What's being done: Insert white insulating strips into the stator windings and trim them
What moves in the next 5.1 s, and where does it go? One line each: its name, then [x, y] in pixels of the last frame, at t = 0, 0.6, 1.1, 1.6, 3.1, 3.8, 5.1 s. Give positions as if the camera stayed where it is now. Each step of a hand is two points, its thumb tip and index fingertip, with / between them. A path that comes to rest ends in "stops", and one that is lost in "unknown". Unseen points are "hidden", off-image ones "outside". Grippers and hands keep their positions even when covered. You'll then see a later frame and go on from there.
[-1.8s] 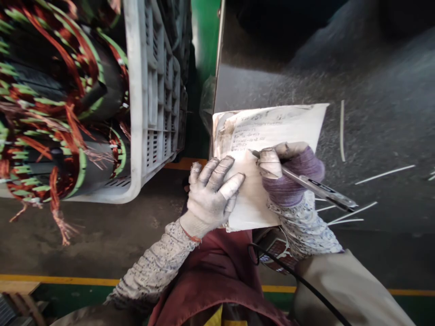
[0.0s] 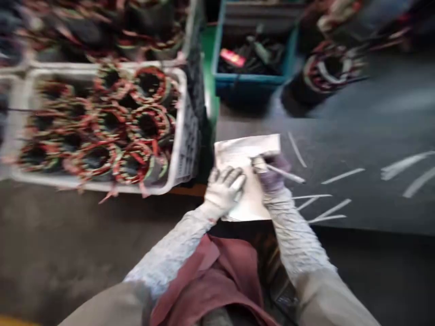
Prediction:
white paper notepad: [247, 176] [247, 176] [247, 176] [247, 176] [255, 181] [257, 189] [297, 194]
clear ballpoint pen with black grip: [280, 172] [279, 175] [276, 175] [278, 176] [300, 187] [261, 144] [355, 168]
left hand: [248, 188]/[250, 178] [248, 187]/[250, 175] [249, 187]/[250, 174] [249, 187]/[250, 175] [241, 162]/[241, 135] [244, 164]/[244, 159] [284, 135]/[272, 134]
right hand: [264, 155]/[267, 159] [257, 159]/[261, 163] [254, 159]/[259, 163] [255, 159]/[260, 165] [278, 212]/[276, 189] [257, 161]/[259, 141] [361, 164]/[335, 145]

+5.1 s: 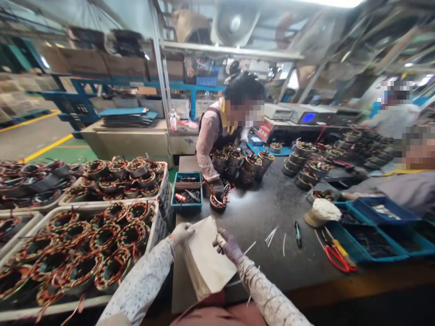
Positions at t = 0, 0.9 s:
clear ballpoint pen with black grip: [219, 235] [200, 223]
right hand: [215, 233]/[214, 227] [200, 231]/[203, 224]

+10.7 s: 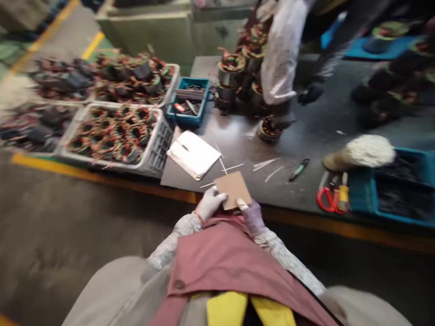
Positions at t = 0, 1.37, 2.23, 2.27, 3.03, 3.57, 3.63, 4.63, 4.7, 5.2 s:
brown cardboard square: [232, 189] [234, 167] [234, 167] [234, 167] [234, 167] [236, 164] stops
black marker: [298, 169] [295, 152] [249, 155] [250, 154] [237, 147] [231, 143] [230, 144] [234, 145] stops
left hand: [229, 199]/[228, 191] [224, 162]/[221, 150] [213, 185]/[219, 180] [212, 183]/[218, 179] [227, 169]/[231, 167] stops
right hand: [234, 199]/[235, 200] [289, 164]/[292, 169] [255, 163]/[255, 170] [257, 161]/[257, 167] unknown

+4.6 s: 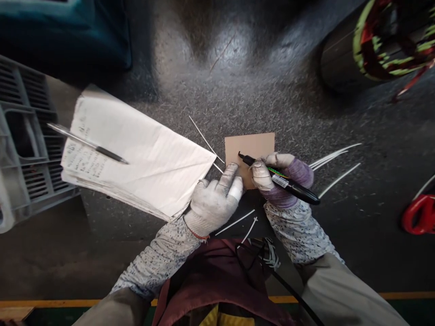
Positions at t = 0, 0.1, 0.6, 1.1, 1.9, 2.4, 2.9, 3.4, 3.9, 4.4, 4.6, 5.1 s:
brown cardboard square: [249, 160] [249, 161] [249, 160] [249, 161] [248, 160] [247, 159] [247, 159] [247, 158] [246, 159] [246, 159] [242, 158] [236, 153]
black marker: [280, 179] [281, 180] [288, 179] [293, 187] [282, 193] [285, 190] [288, 194] [288, 191] [295, 192] [316, 179] [315, 177] [338, 228]
left hand: [235, 187]/[239, 179] [236, 188]/[239, 178] [238, 186]/[238, 180] [236, 186]/[239, 180] [237, 186]/[239, 180] [239, 186]/[239, 180] [239, 186]/[239, 180] [240, 186]/[240, 180] [241, 185]/[239, 180] [240, 186]/[238, 179] [239, 184]/[234, 177] [229, 197]/[230, 180]
right hand: [253, 164]/[262, 162] [254, 164]/[263, 163] [266, 162]/[273, 164] [266, 171]/[274, 170] [253, 176]/[266, 177] [261, 173]/[269, 174] [260, 176]/[268, 177] [262, 176]/[269, 176] [267, 171]/[275, 173] [312, 159]/[302, 159] [325, 155]/[306, 161] [368, 222]/[317, 207]

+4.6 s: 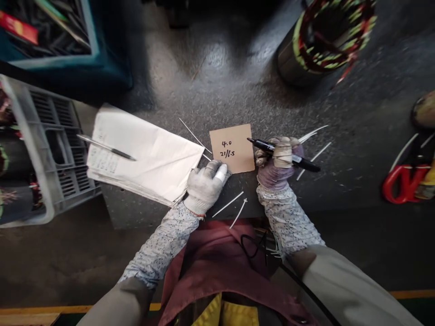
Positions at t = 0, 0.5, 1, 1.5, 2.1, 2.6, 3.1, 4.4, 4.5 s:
brown cardboard square: [232, 149] [225, 149] [223, 149] [228, 144] stops
black marker: [283, 155] [298, 190] [269, 184] [249, 180] [256, 181] [256, 178] [259, 179] [257, 178] [261, 179]
left hand: [228, 170]/[224, 166] [218, 180]/[220, 168] [216, 184]/[223, 172] [219, 179]/[224, 169] stops
right hand: [284, 135]/[278, 143] [310, 178]/[285, 178] unknown

